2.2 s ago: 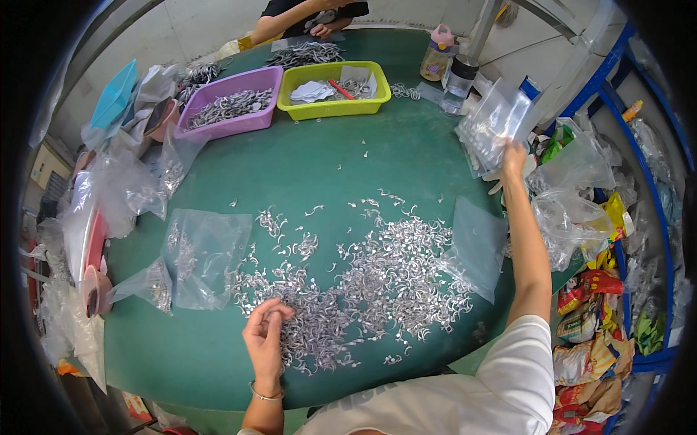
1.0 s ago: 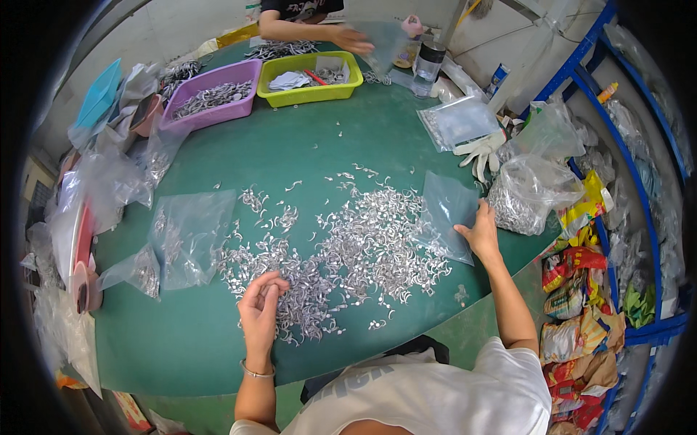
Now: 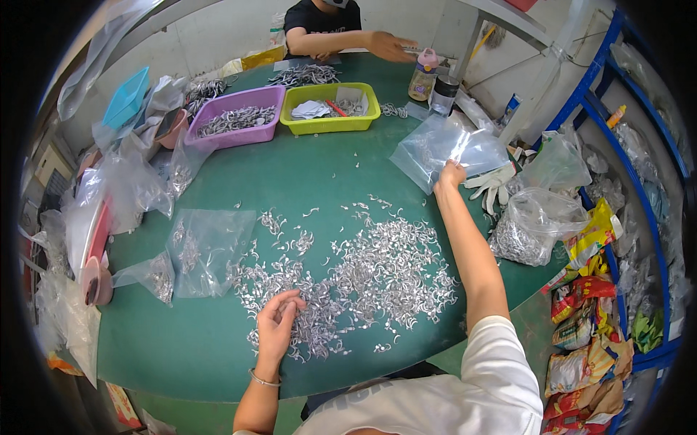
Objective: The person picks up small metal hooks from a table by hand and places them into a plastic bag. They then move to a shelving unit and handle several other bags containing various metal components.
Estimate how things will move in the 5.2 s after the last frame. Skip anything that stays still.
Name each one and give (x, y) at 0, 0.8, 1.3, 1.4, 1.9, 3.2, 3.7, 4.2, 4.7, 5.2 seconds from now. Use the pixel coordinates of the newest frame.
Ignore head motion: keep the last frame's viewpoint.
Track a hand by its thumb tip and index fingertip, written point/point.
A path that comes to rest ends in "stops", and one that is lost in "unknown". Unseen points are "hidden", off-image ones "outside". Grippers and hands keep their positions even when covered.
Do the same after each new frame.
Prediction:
empty clear plastic bag: (433, 154) (455, 155) (392, 194) (368, 243) (308, 281) (79, 214) (87, 207) (84, 215) stops
small metal ring: hidden hidden hidden hidden hidden (387, 134) (387, 134) (398, 139) (412, 172) (465, 256)
left hand: (293, 305)/(297, 293) (296, 307)/(301, 295) (303, 303)/(284, 273) (332, 319)/(304, 276) (255, 334)/(259, 309) (78, 234)/(79, 236) (84, 234)/(85, 229) (122, 309)/(113, 290) (232, 363)/(226, 348) (265, 380)/(257, 366)
right hand: (448, 159)/(447, 157) (474, 163)/(474, 164) (443, 200)/(434, 198) (422, 243)/(412, 240) (404, 266)/(400, 263) (437, 323)/(436, 318) (443, 260)/(442, 254) (402, 141)/(404, 138) (416, 175)/(410, 172) (461, 253)/(456, 250)

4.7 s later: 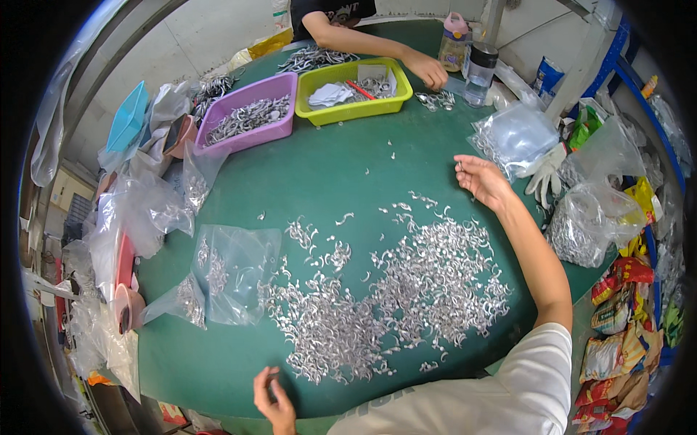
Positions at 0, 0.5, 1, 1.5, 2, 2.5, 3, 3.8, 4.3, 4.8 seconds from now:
clear bag with a few metal rings: (502, 144) (502, 144) (502, 144) (502, 144) (502, 144) (507, 144) (604, 147) hidden hidden hidden
small metal ring: (458, 164) (521, 266) (517, 255) (513, 245) hidden hidden hidden hidden hidden hidden
left hand: (272, 383)/(266, 370) (308, 398)/(298, 386) (307, 388)/(303, 381) (309, 374)/(295, 367) (314, 380)/(285, 376) (311, 384)/(286, 378) (554, 229)/(558, 210) unknown
right hand: (462, 163)/(454, 159) (513, 254)/(507, 249) (512, 241)/(506, 235) (512, 232)/(505, 227) (523, 190)/(521, 185) (508, 172)/(505, 174) (616, 195)/(614, 190) unknown

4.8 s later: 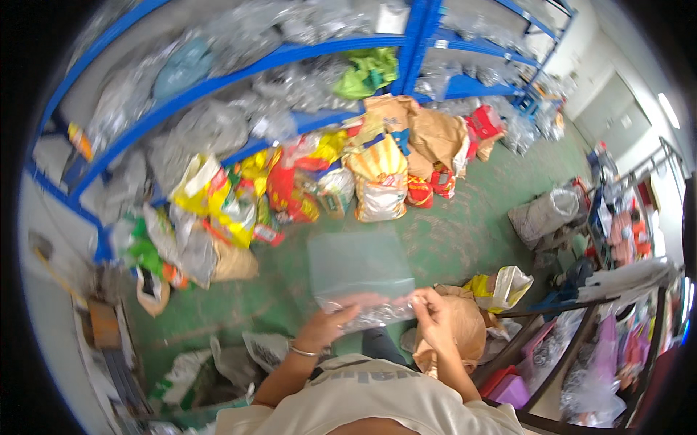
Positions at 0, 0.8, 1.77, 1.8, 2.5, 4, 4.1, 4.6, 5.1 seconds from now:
clear bag with a few metal rings: (363, 277) (442, 143) (514, 106) (514, 105) (503, 93) (493, 91) stops
left hand: (361, 310)/(373, 296) (424, 151)/(420, 148) (507, 116)/(504, 115) (507, 115)/(504, 115) (499, 104)/(495, 102) (495, 100)/(490, 100) stops
right hand: (413, 300)/(407, 298) (494, 178)/(488, 180) (544, 139)/(541, 138) (543, 136)/(540, 135) (488, 56)/(486, 52) (489, 43)/(485, 42) (486, 41)/(483, 42) (459, 30)/(459, 28) (461, 27)/(456, 28)

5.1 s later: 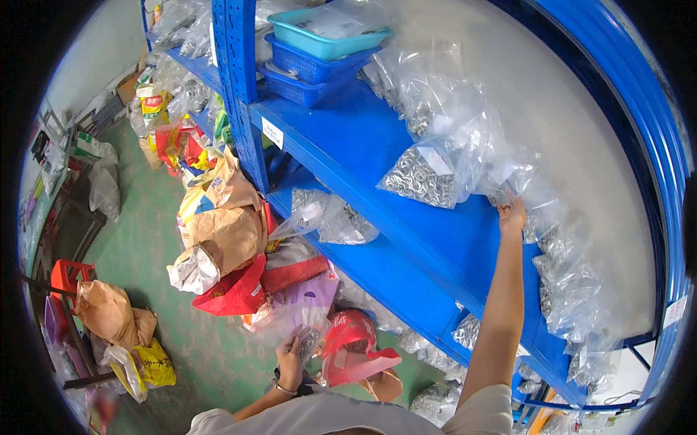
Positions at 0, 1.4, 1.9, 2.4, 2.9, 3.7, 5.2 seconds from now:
clear bag with a few metal rings: (292, 324) (255, 366) (263, 359) (283, 354) (299, 351) (383, 407) (477, 379)
clear bag of long metal hooks: (469, 331) (469, 331) (469, 331) (469, 331) (469, 331) (485, 330) (491, 357)
large labeled bag of round metal caps: hidden hidden hidden hidden hidden (569, 282) (554, 323)
left hand: (297, 338)/(301, 327) (265, 374)/(263, 365) (268, 371)/(267, 359) (279, 362)/(285, 356) (294, 357)/(297, 358) (382, 411)/(381, 409) (475, 385)/(478, 378)
right hand: (518, 195)/(507, 190) (387, 219)/(390, 217) (370, 343)/(376, 340) (365, 380)/(370, 380) (466, 352)/(467, 361) (457, 354)/(457, 353) (561, 347)/(564, 343)

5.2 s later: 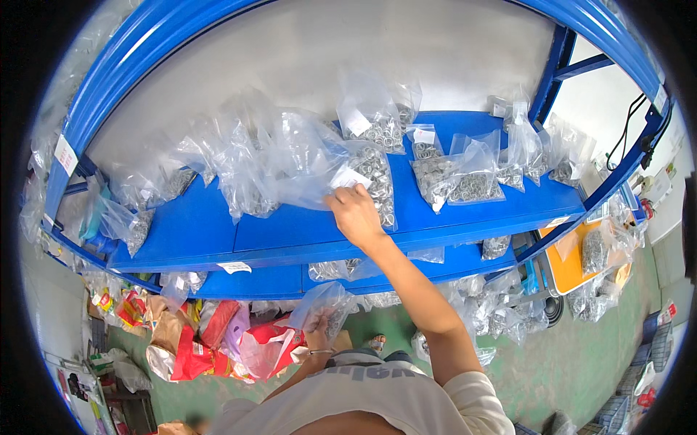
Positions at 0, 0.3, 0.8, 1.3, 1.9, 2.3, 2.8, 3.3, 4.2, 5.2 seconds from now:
clear bag with a few metal rings: (325, 310) (326, 307) (332, 307) (334, 316) (334, 319) (335, 322) (333, 320) (339, 315) (325, 317) (320, 314)
large labeled bag of round metal caps: (354, 183) (359, 179) (368, 174) (372, 185) (372, 185) (372, 185) (372, 185) (372, 185) (372, 185) (355, 190)
left hand: (327, 317)/(327, 308) (328, 313)/(329, 305) (335, 312)/(334, 304) (337, 321)/(335, 313) (338, 329)/(336, 320) (336, 330)/(334, 322) (336, 328)/(333, 319) (340, 323)/(338, 315) (326, 323)/(322, 318) (326, 315)/(325, 309)
right hand: (339, 206)/(332, 199) (349, 197)/(342, 185) (363, 196)/(356, 184) (431, 190)/(422, 169) (404, 117)/(404, 115) (382, 128)/(394, 121) (399, 116)/(404, 117) (436, 183)/(438, 168) (366, 89)/(374, 85) (322, 156)/(321, 123)

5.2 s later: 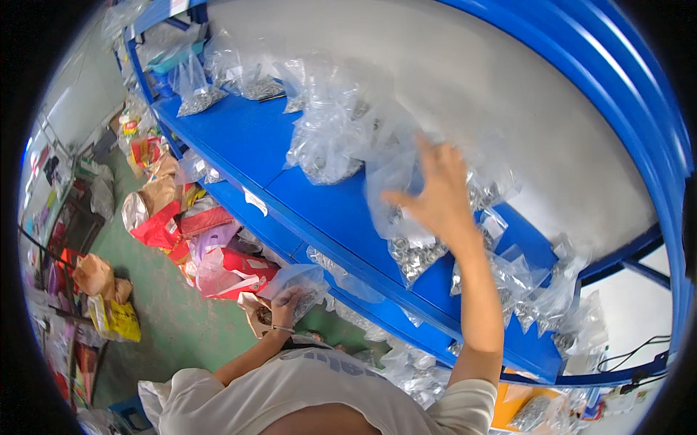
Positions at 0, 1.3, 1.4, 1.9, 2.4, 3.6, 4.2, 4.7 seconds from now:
clear bag with a few metal rings: (294, 289) (280, 291) (285, 290) (292, 288) (295, 280) (308, 337) (209, 332) (108, 297)
large labeled bag of round metal caps: (409, 228) (427, 230) (429, 231) (429, 232) (436, 238) (436, 238) hidden hidden
left hand: (297, 294)/(301, 288) (283, 294)/(285, 287) (285, 294)/(286, 287) (292, 291)/(295, 284) (295, 283)/(299, 274) (285, 339)/(292, 328) (171, 335)/(173, 310) (86, 291)/(88, 284)
right hand: (409, 180)/(430, 152) (432, 214)/(432, 223) (447, 224)/(445, 232) (443, 220)/(450, 227) (432, 294)/(445, 286) (331, 341)/(335, 326) (240, 349)/(238, 331) (125, 286)/(126, 298)

